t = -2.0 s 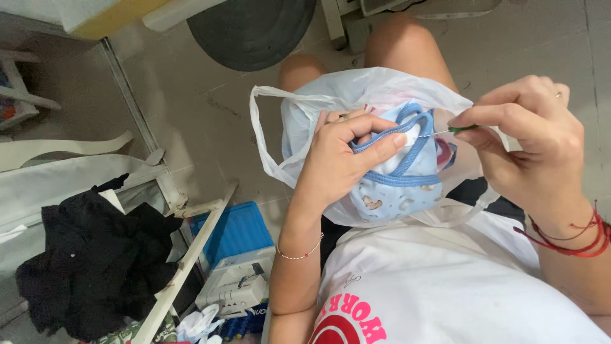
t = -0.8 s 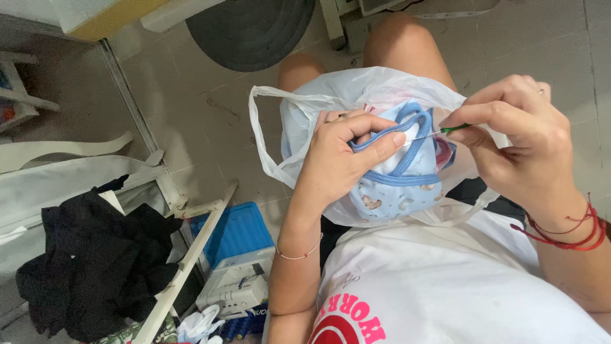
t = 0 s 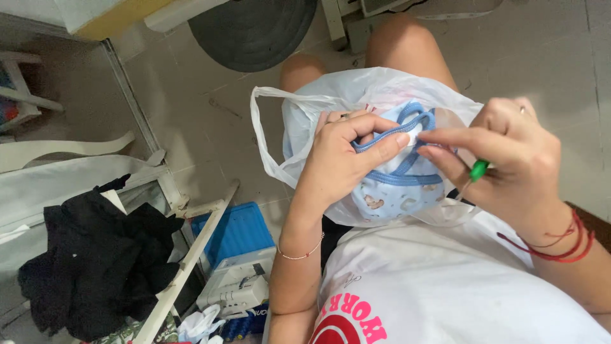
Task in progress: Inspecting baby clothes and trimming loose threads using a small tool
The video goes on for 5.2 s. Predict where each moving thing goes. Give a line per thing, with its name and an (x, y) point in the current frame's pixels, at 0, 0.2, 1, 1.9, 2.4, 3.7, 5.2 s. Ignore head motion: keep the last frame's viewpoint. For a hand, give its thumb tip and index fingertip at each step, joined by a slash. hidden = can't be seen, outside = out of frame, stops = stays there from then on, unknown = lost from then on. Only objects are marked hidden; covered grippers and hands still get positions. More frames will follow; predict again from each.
light blue printed baby garment: (400, 172) (399, 175) (398, 177) (399, 177) (402, 176) (383, 182) (396, 172)
green-handled seam ripper: (475, 174) (459, 186) (463, 181) (474, 149) (477, 158) (425, 177) hidden
left hand: (406, 140)/(402, 140) (408, 140)/(404, 140) (405, 143)/(400, 142) (414, 170)/(406, 145) (406, 159)/(406, 140) (378, 156)/(377, 148) (386, 154)/(382, 142)
right hand: (426, 146)/(428, 131) (422, 139)/(423, 136) (442, 160)/(436, 155) (437, 141)/(430, 121) (434, 148)/(439, 144) (391, 166)/(398, 166) unknown

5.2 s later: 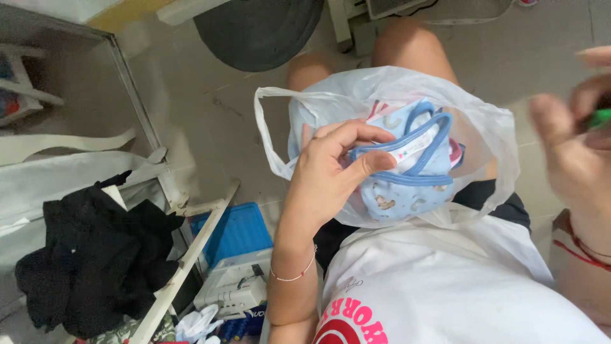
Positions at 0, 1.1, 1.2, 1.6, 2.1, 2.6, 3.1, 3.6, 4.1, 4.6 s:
light blue printed baby garment: (406, 174) (416, 177) (416, 177) (415, 178) (414, 180) (416, 177) (438, 180) (429, 191) (430, 194) (430, 196)
green-handled seam ripper: hidden (558, 136) (508, 170) (476, 179) (477, 180) (528, 152) (507, 185) (538, 161) (543, 165) (540, 166)
left hand: (397, 156)/(392, 144) (425, 155)/(419, 142) (425, 156)/(419, 142) (426, 156)/(422, 142) (426, 156)/(422, 142) (421, 158)/(416, 143) (444, 168)/(399, 173) (431, 207)/(423, 213) (438, 205)/(418, 214) (432, 204)/(418, 216)

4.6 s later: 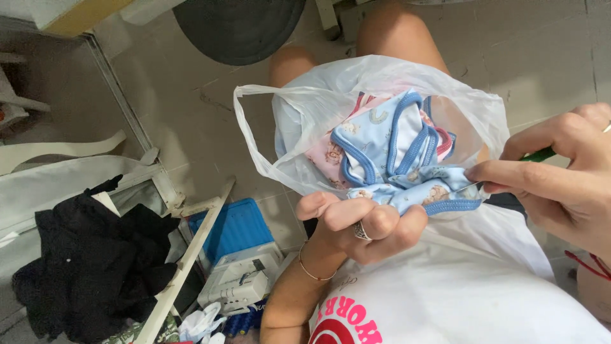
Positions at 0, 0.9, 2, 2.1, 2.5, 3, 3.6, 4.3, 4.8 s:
light blue printed baby garment: (422, 193) (424, 193) (427, 185) (424, 185) (429, 182) (427, 188) (428, 187) (427, 185) (428, 181)
green-handled seam ripper: (537, 157) (524, 173) (558, 180) (554, 175) (537, 155) (486, 194) (499, 186) (477, 184) (478, 184)
left hand: (424, 203)/(409, 217) (442, 200)/(413, 211) (422, 201)/(415, 210) (426, 196)/(410, 213) (413, 200)/(428, 210) (416, 214)/(427, 223) (420, 210)/(428, 219) (417, 209)/(428, 214) (425, 199)/(426, 215)
right hand: (498, 164)/(471, 170) (502, 188)/(481, 165) (514, 158)/(495, 172) (564, 131)/(543, 140) (499, 187)/(468, 169) (509, 179)/(485, 181) (536, 164)/(480, 178) (478, 182)/(472, 180) (485, 175)/(474, 178)

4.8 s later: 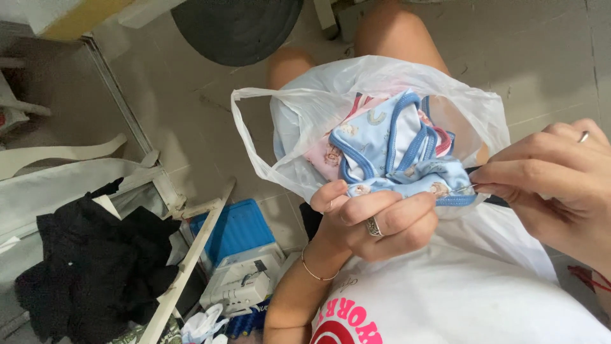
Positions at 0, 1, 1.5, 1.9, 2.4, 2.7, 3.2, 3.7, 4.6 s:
light blue printed baby garment: (426, 183) (433, 181) (419, 169) (419, 170) (420, 170) (420, 170) (421, 170) (421, 171) (417, 174)
green-handled seam ripper: (477, 184) (479, 183) (489, 169) (496, 157) (499, 156) (500, 159) (498, 159) (496, 158) (492, 192)
left hand: (423, 202)/(425, 217) (434, 187)/(429, 212) (415, 172)/(425, 178) (414, 170)/(420, 182) (408, 169)/(419, 172) (409, 169)/(419, 174) (410, 172)/(421, 175) (409, 171)/(420, 176) (397, 185)/(412, 192)
right hand: (485, 176)/(474, 179) (484, 176)/(476, 182) (450, 166)/(448, 164) (469, 160)/(452, 165) (462, 160)/(446, 163) (468, 159)/(447, 167) (480, 158)/(446, 166) (482, 157)/(444, 167) (444, 173)/(434, 171)

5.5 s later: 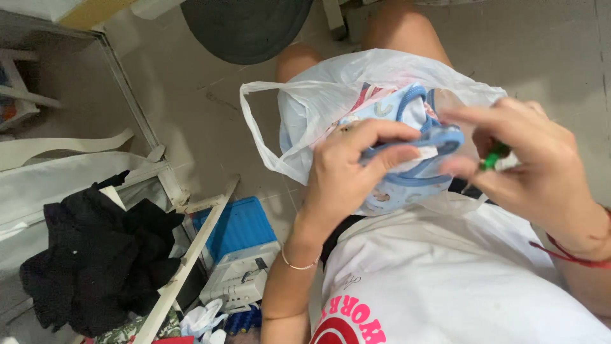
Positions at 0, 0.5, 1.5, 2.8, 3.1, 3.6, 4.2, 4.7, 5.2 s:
light blue printed baby garment: (411, 172) (416, 172) (415, 171) (418, 173) (418, 173) (418, 174) (416, 168) (410, 165) (399, 165)
green-handled seam ripper: (490, 161) (487, 145) (488, 137) (488, 123) (456, 139) (457, 145) (479, 129) (502, 124) (464, 150)
left hand: (416, 153)/(413, 137) (420, 147)/(422, 138) (418, 135)/(412, 137) (433, 137)/(425, 140) (433, 139)/(426, 141) (432, 138)/(425, 139) (415, 124)/(408, 124) (400, 134)/(399, 130) (385, 142)/(387, 108)
right hand: (442, 171)/(451, 117) (441, 144)/(435, 138) (449, 145)/(455, 122) (492, 101)/(459, 126) (471, 111)/(468, 132) (479, 126)/(476, 146) (436, 136)/(443, 125) (433, 154)/(473, 107) (420, 141)/(434, 144)

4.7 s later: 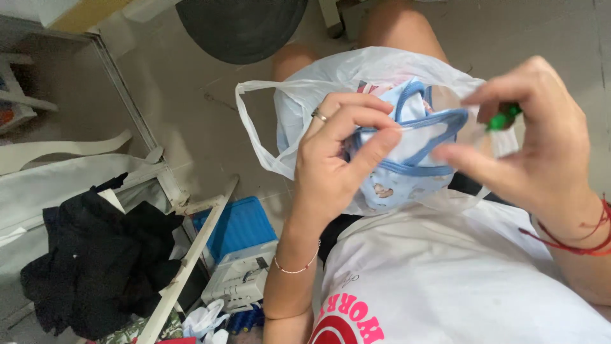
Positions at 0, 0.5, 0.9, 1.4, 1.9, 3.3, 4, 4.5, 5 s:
light blue printed baby garment: (406, 164) (396, 164) (391, 169) (397, 167) (404, 157) (404, 164) (400, 171) (390, 170) (411, 158)
green-handled seam ripper: (499, 121) (462, 148) (446, 158) (481, 139) (417, 211) (468, 141) (461, 130) (433, 185) (500, 152)
left hand: (395, 133)/(394, 129) (381, 141)/(382, 106) (380, 147)/(383, 115) (385, 160)/(380, 122) (372, 139)/(387, 121) (366, 178)/(383, 187) (360, 174)/(383, 186) (361, 167)/(378, 183) (388, 148)/(393, 157)
right hand: (430, 152)/(470, 104) (416, 140)/(430, 142) (391, 149)/(396, 138) (445, 109)/(438, 108) (389, 192)/(391, 179) (439, 161)/(432, 127) (422, 155)/(409, 145) (406, 178)/(396, 171) (446, 160)/(444, 125)

